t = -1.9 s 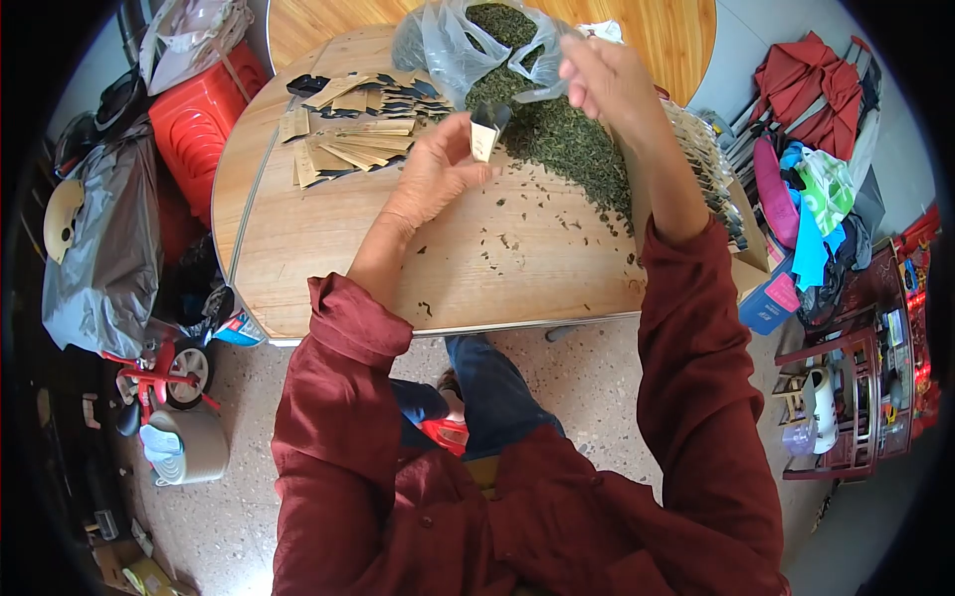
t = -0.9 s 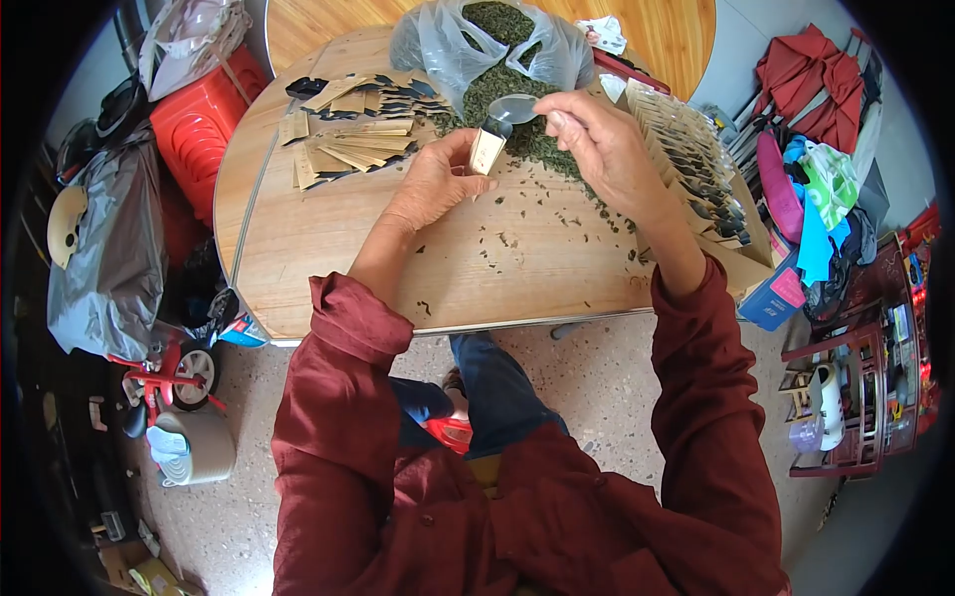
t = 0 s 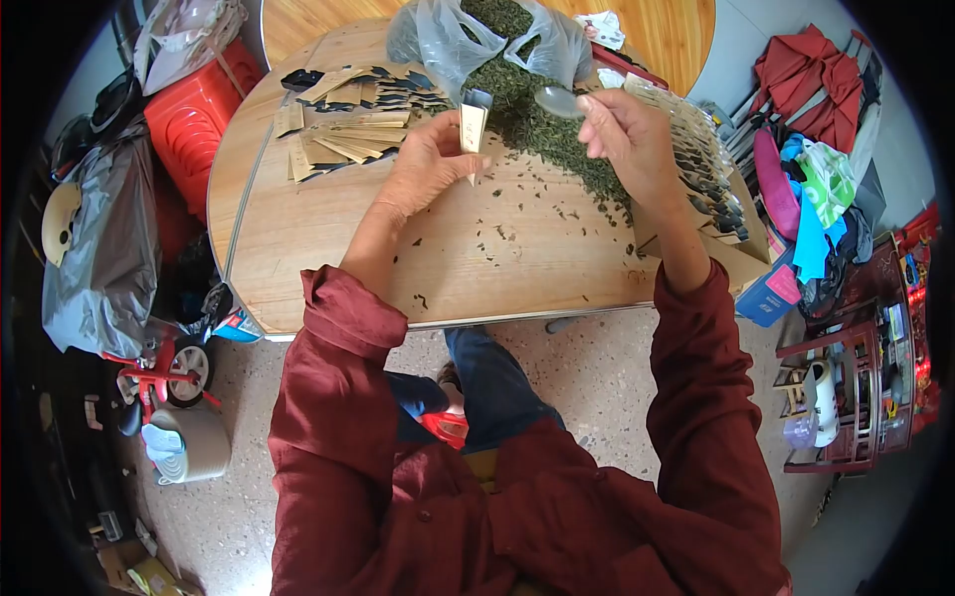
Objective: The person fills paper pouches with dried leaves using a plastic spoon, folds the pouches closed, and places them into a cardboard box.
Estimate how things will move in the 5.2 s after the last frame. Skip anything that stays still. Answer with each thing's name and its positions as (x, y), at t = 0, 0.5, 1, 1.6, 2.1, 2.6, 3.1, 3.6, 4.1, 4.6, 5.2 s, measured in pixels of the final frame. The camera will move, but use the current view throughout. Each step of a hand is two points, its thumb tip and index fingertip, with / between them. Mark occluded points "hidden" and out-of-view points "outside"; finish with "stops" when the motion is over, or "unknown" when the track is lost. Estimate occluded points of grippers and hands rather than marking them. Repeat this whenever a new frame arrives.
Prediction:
kraft paper pouch: (473, 127) (474, 131) (471, 128) (470, 126) (471, 128) (475, 133) (477, 133) (450, 134) (480, 154) (479, 165) (477, 165)
clear plastic spoon: (566, 104) (531, 151) (539, 98) (556, 134) (555, 151) (531, 92) (491, 108) (522, 146) (530, 162) stops
left hand: (491, 163)/(482, 122) (488, 169)/(479, 130) (482, 166)/(471, 128) (485, 163)/(475, 126) (486, 164)/(475, 130) (483, 169)/(472, 138) (483, 172)/(471, 139) (468, 162)/(469, 132) (509, 170)/(510, 155) (512, 179)/(516, 167) (514, 181)/(514, 170)
right hand: (583, 109)/(575, 108) (543, 128)/(542, 148) (564, 95)/(552, 100) (557, 119)/(563, 131) (571, 133)/(565, 148) (560, 85)/(546, 89) (499, 98)/(497, 93) (537, 157)/(534, 158) (520, 144)/(520, 124) (495, 171)/(482, 144) (499, 153)/(492, 144)

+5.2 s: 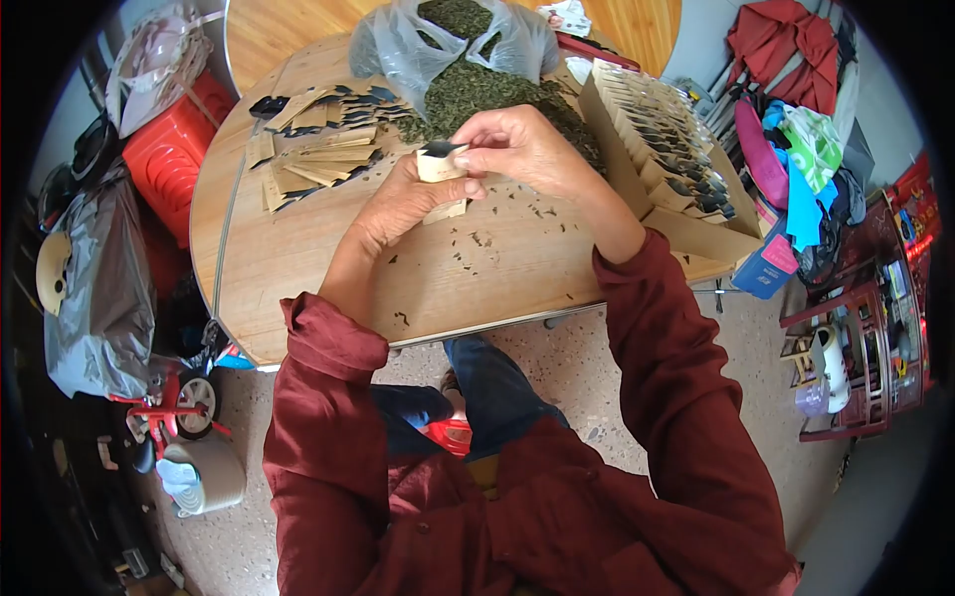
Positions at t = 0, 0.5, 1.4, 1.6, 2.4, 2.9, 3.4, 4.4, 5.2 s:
kraft paper pouch: (440, 176) (524, 113) (722, 164) (712, 160) (700, 153) (701, 154) stops
right hand: (461, 161)/(453, 152) (576, 81)/(561, 86) (743, 163)/(741, 162) (728, 160)/(725, 158) (717, 155)/(712, 152) (716, 158)/(713, 150) (712, 169)/(709, 164) (704, 170)/(699, 170) (716, 172)/(715, 168)

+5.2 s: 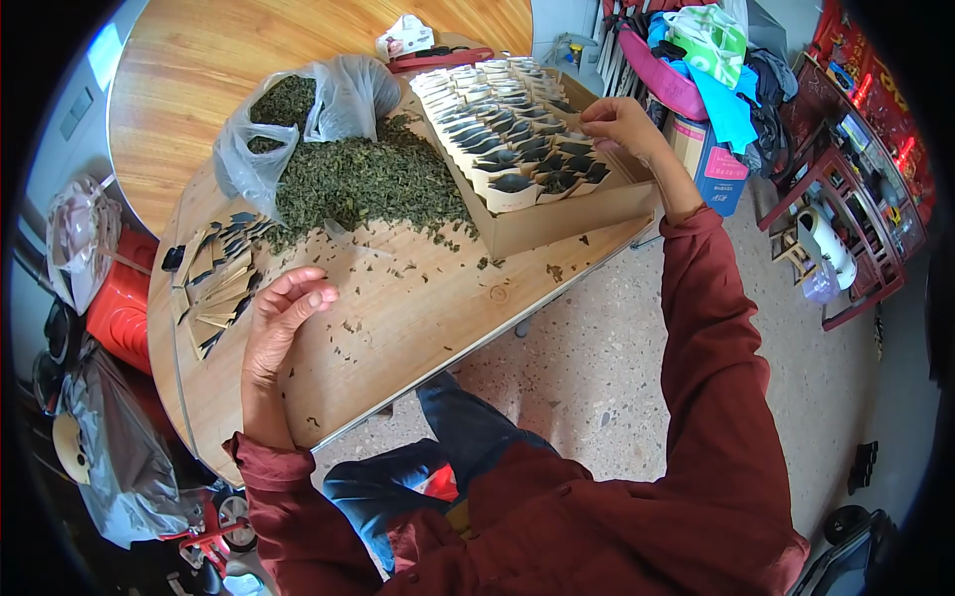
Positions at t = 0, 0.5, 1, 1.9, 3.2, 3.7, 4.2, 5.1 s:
right hand: (584, 128)/(582, 123) (578, 117)/(572, 109) (576, 115)/(570, 115) (574, 115)/(567, 110) (621, 85)/(611, 72) (275, 301)/(266, 296) (248, 258)/(232, 255) (240, 263)/(242, 258)

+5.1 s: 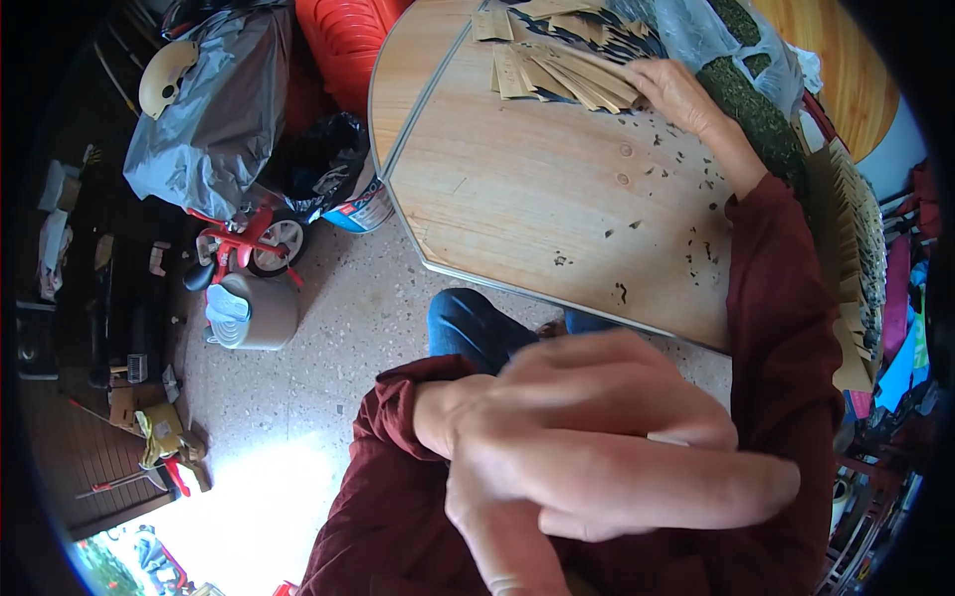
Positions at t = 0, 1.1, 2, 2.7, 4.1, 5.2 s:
kraft paper pouch: (604, 69) (709, 136) (728, 138) (724, 149) (724, 171) (726, 179)
left hand: (692, 552)/(681, 595) (747, 261)/(755, 237) (699, 153)/(714, 103) (704, 169)/(720, 125) (705, 177)/(730, 140) (714, 195)/(734, 154)
right hand: (633, 76)/(632, 72) (747, 154)/(743, 155) (764, 154)/(760, 157) (769, 168)/(751, 156) (741, 178)/(725, 162) (748, 192)/(723, 160)

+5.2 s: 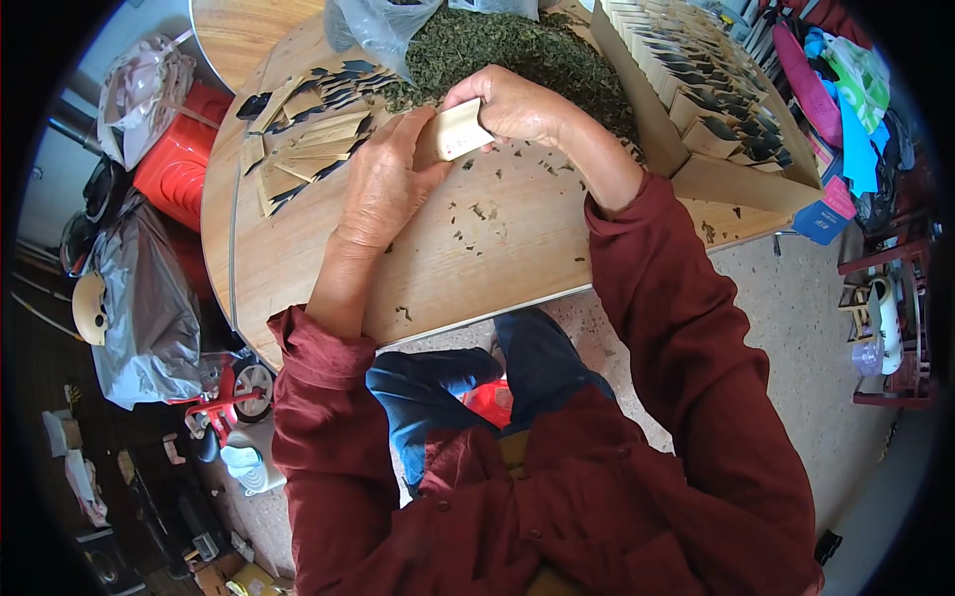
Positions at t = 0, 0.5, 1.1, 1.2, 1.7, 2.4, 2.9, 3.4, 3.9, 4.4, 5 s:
kraft paper pouch: (454, 134) (432, 129) (437, 130) (436, 130) (437, 133) (453, 128) (450, 126) (443, 132) (436, 131) (423, 120) (421, 121)
left hand: (444, 162)/(430, 112) (433, 162)/(415, 112) (443, 169)/(425, 117) (442, 167)/(426, 117) (444, 171)/(427, 120) (441, 171)/(430, 104) (428, 161)/(416, 104) (439, 162)/(424, 106) (438, 161)/(422, 107) (426, 154)/(406, 105) (422, 155)/(399, 106)
right hand: (484, 124)/(440, 120) (479, 88)/(477, 91) (465, 109)/(458, 112) (465, 109)/(457, 113) (464, 107)/(459, 113) (457, 125)/(440, 121) (467, 126)/(431, 119) (459, 125)/(433, 123) (450, 107)/(444, 118) (536, 122)/(537, 94) (533, 110)/(540, 110)

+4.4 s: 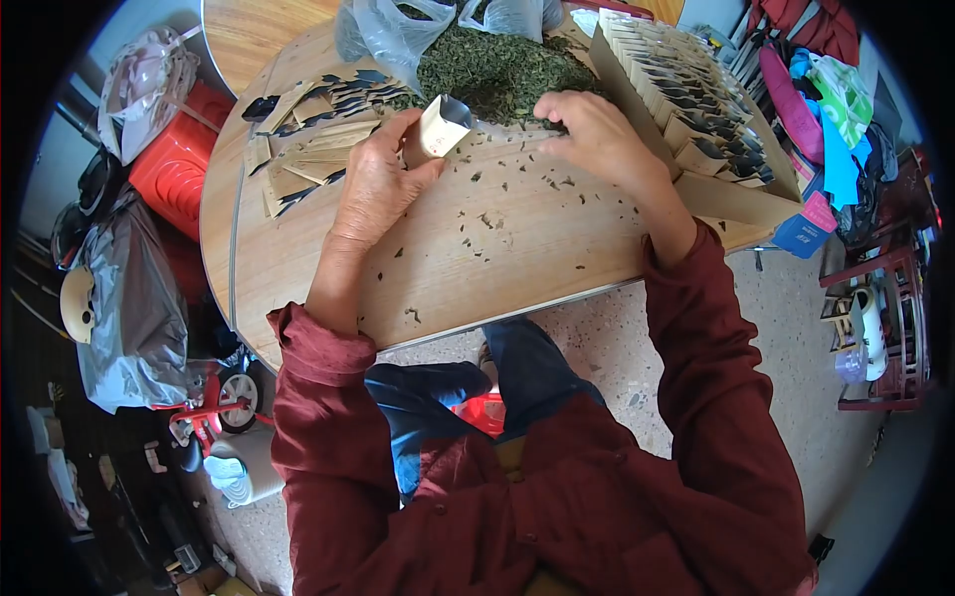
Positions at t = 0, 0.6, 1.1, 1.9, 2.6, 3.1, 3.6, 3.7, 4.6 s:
clear plastic spoon: (515, 131) (502, 123) (525, 124) (524, 93) (499, 93) (497, 84) (490, 94) (498, 90) (516, 112)
kraft paper pouch: (439, 131) (436, 132) (439, 131) (438, 130) (421, 122) (438, 152) (427, 156) (426, 155) (407, 135)
left hand: (440, 164)/(424, 116) (436, 164)/(416, 116) (440, 163)/(422, 117) (440, 163)/(419, 118) (443, 151)/(438, 117) (448, 145)/(457, 134) (445, 141)/(450, 141) (458, 153)/(451, 145) (418, 140)/(417, 99)
right hand: (542, 139)/(544, 113) (539, 128)/(545, 129) (537, 102)/(541, 107) (551, 80)/(538, 88) (546, 70)/(524, 84) (552, 64)/(523, 72) (544, 72)/(518, 81) (546, 76)/(522, 83) (540, 103)/(527, 108)

